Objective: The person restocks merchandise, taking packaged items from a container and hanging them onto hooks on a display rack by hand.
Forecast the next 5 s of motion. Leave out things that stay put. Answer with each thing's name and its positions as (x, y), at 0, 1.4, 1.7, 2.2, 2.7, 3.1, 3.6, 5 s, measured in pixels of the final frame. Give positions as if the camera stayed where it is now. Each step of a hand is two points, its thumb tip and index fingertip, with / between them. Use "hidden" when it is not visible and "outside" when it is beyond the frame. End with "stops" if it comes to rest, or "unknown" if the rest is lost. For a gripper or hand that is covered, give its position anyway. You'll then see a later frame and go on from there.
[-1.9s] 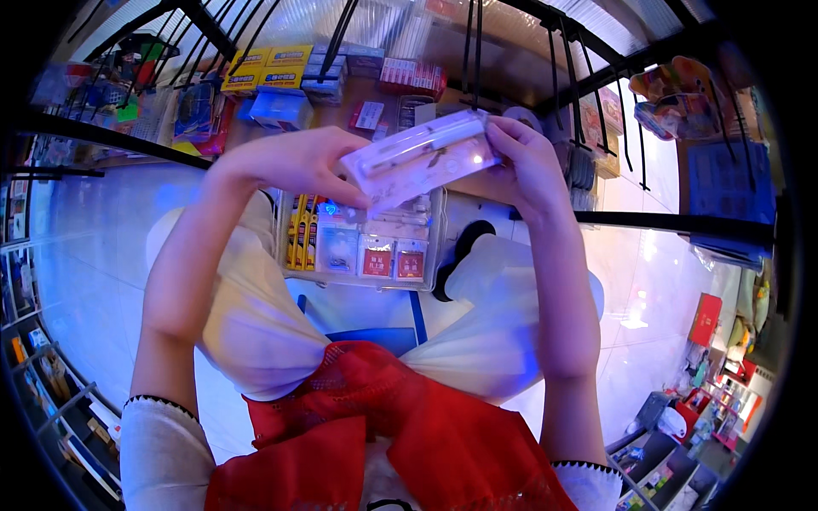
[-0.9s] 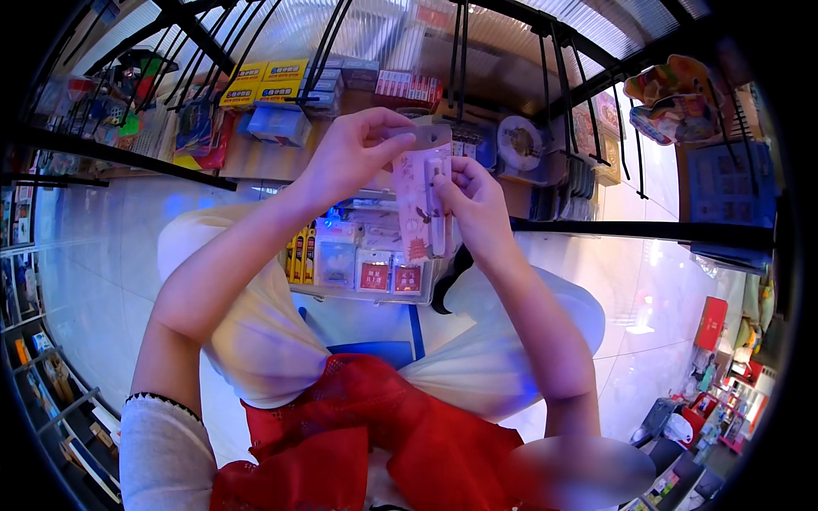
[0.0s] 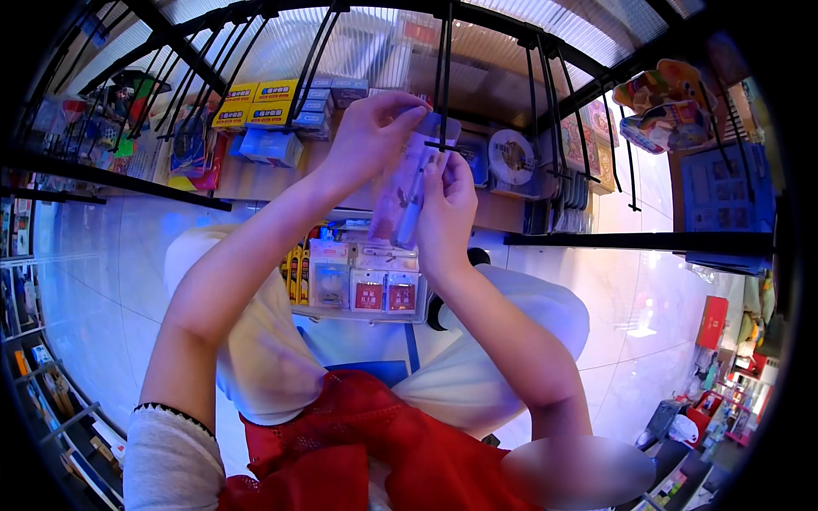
pink pen blister pack: (409, 181) (423, 51) stops
white and blue pen blister pack: hidden hidden hidden hidden hidden hidden (360, 223) (321, 216)
left hand: (419, 113)/(421, 104) (415, 38)/(401, 24) (379, 127)/(378, 101) (283, 216)/(286, 191) (271, 222)/(274, 199) (279, 224)/(281, 204) (290, 213)/(292, 189) (325, 183)/(332, 181)
right hand: (431, 165)/(434, 149) (438, 48)/(433, 50) (445, 91)/(451, 88) (385, 242)/(383, 220) (385, 258)/(372, 221) (379, 245)/(365, 224) (391, 224)/(390, 218) (422, 211)/(425, 195)

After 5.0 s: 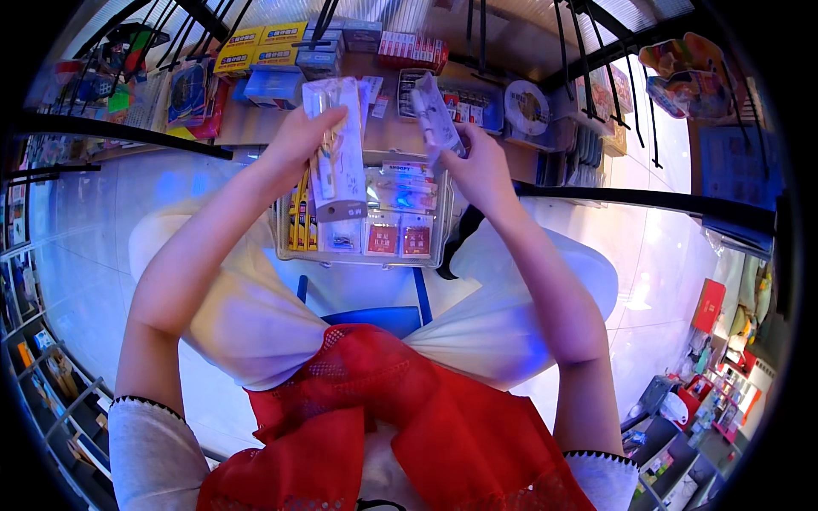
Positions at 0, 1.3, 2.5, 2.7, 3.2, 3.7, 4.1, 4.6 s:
pink pen blister pack: (436, 118) (387, 163) (443, 105) (441, 100) (453, 101) (455, 65) (454, 19) (447, 9)
pink pen blister pack: hidden hidden (402, 131) (408, 121) (416, 104) (411, 109) (418, 106) (411, 101)
white and blue pen blister pack: (336, 148) (282, 179) (363, 160) (368, 155) (376, 149) (369, 152) (379, 151) (372, 142)
left hand: (342, 113)/(348, 112) (283, 110)/(300, 121) (374, 80)/(400, 97) (376, 77)/(401, 91) (378, 72)/(396, 73) (373, 77)/(393, 76) (378, 79)/(396, 78) (374, 75)/(382, 75)
right hand: (444, 145)/(447, 130) (411, 180)/(413, 161) (444, 111)/(461, 76) (438, 113)/(459, 58) (455, 107)/(470, 81) (453, 67)/(485, 22) (450, 17)/outside (425, 70)/(401, 69)

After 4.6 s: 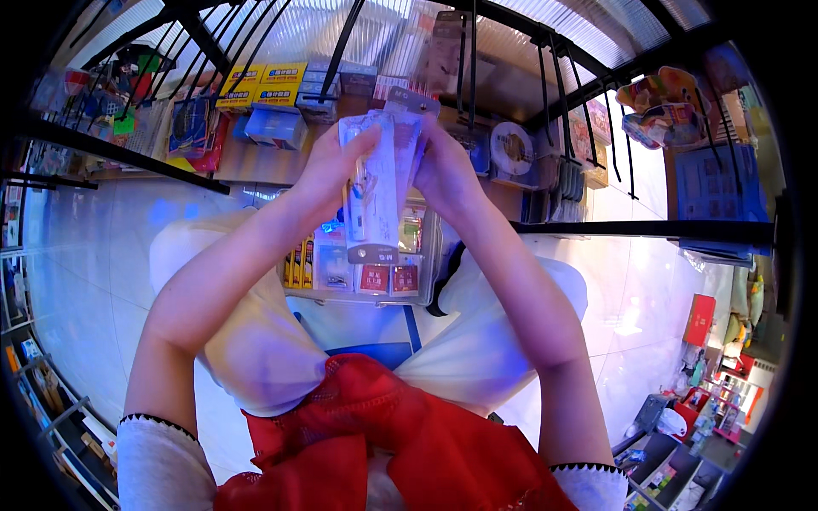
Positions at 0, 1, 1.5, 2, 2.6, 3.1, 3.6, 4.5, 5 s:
pink pen blister pack: hidden (453, 219) (443, 253) (446, 218) (461, 192) (435, 173) (419, 186) (430, 129) (439, 116)
pink pen blister pack: (406, 151) (378, 139) (356, 257) (355, 232) (342, 149) (301, 159) (321, 174) (407, 173) (422, 168)
white and blue pen blister pack: (371, 189) (325, 154) (333, 185) (336, 267) (294, 221) (292, 233) (297, 240) hidden hidden
left hand: (374, 126)/(381, 125) (304, 100)/(313, 89) (356, 153)/(356, 146) (375, 213)/(388, 197) (336, 150)/(331, 153) (295, 167)/(302, 169) (307, 207)/(317, 178) (393, 196)/(405, 180) (408, 191)/(425, 170)
right hand: (421, 122)/(398, 120) (427, 197)/(421, 194) (434, 263)/(428, 249) (413, 210)/(413, 203) (457, 145)/(474, 130) (446, 137)/(442, 131) (423, 153)/(423, 144) (432, 131)/(452, 104) (439, 129)/(455, 103)

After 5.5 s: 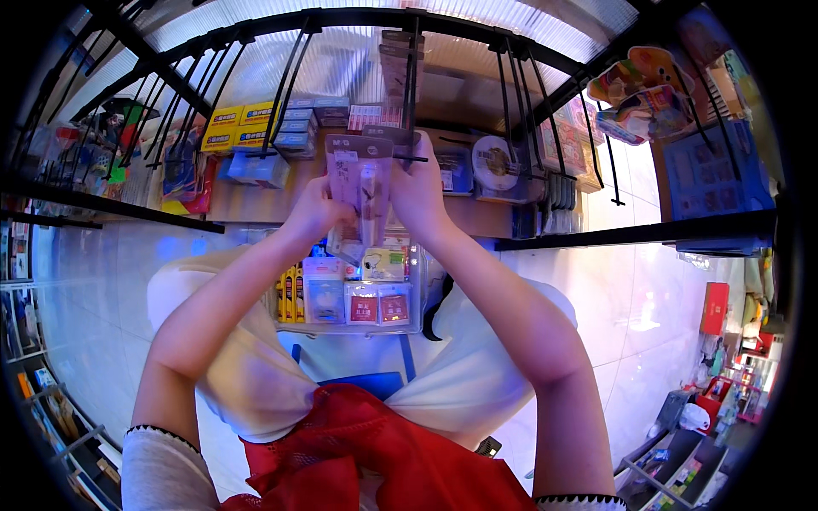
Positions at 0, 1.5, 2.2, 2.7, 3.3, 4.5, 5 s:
pink pen blister pack: (399, 153) (388, 159) (397, 101) (397, 82) (390, 81) (393, 75) (393, 75)
pink pen blister pack: (359, 189) (341, 205) (335, 206) (342, 206) (339, 201) (360, 199) (355, 201)
white and blue pen blister pack: (345, 243) (339, 263) (335, 270) (338, 289) (336, 287) (319, 269) (317, 270)
left hand: (350, 214)/(363, 198) (335, 237)/(348, 213) (327, 244)/(341, 219) (335, 243)/(347, 219) (333, 229)/(343, 210) (342, 217)/(340, 208) (340, 219)/(335, 212)
right hand: (378, 152)/(387, 139) (417, 119)/(401, 125) (422, 72)/(419, 64) (426, 59)/(426, 59) (430, 52)/(432, 52) unknown

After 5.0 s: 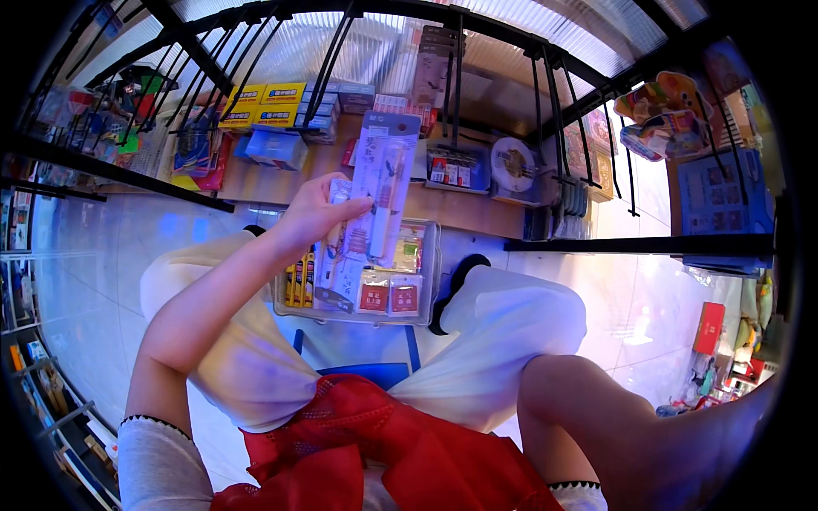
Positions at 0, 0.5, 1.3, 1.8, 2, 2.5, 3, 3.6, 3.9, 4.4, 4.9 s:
pink pen blister pack: (382, 187) (383, 187) (429, 210) (424, 197) (418, 201) (411, 201) (430, 116) (429, 80) stops
white and blue pen blister pack: (340, 253) (335, 253) (337, 249) hidden hidden hidden (391, 154) (384, 172) (371, 166) (413, 180) (420, 159)
left hand: (368, 203)/(362, 196) (367, 202)/(361, 192) (362, 182)/(371, 153) (405, 169)/(431, 139) (417, 161)/(437, 133) (416, 157)/(437, 130) (387, 121)/(387, 82) (328, 134)/(332, 125) (319, 156)/(316, 144) (408, 152)/(411, 147) (420, 124)/(425, 119)

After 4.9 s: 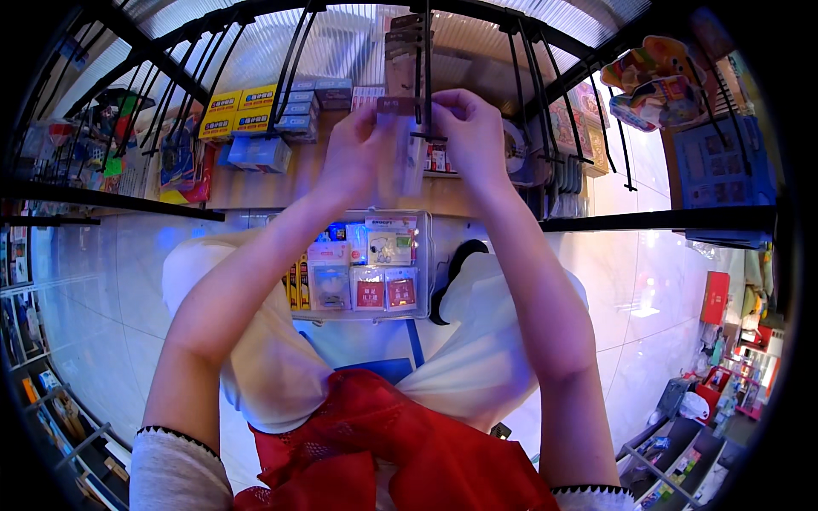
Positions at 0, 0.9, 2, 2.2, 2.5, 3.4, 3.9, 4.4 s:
white and blue pen blister pack: (397, 151) (402, 137) (400, 117) (400, 117) (400, 117) (399, 116) (403, 99) (397, 94)
left hand: (393, 114)/(398, 108) (386, 111)/(394, 100) (375, 54)/(380, 37) (373, 47)/(387, 45) (372, 48)/(389, 53) (384, 79)/(386, 76) (366, 54)/(384, 50) (370, 32)/(375, 26)
right hand: (432, 105)/(428, 100) (430, 55)/(433, 42) (436, 38)/(436, 30) (431, 39)/(431, 33) (436, 42)/(435, 40) (430, 74)/(431, 73) (443, 47)/(430, 58) (455, 21)/(439, 21)

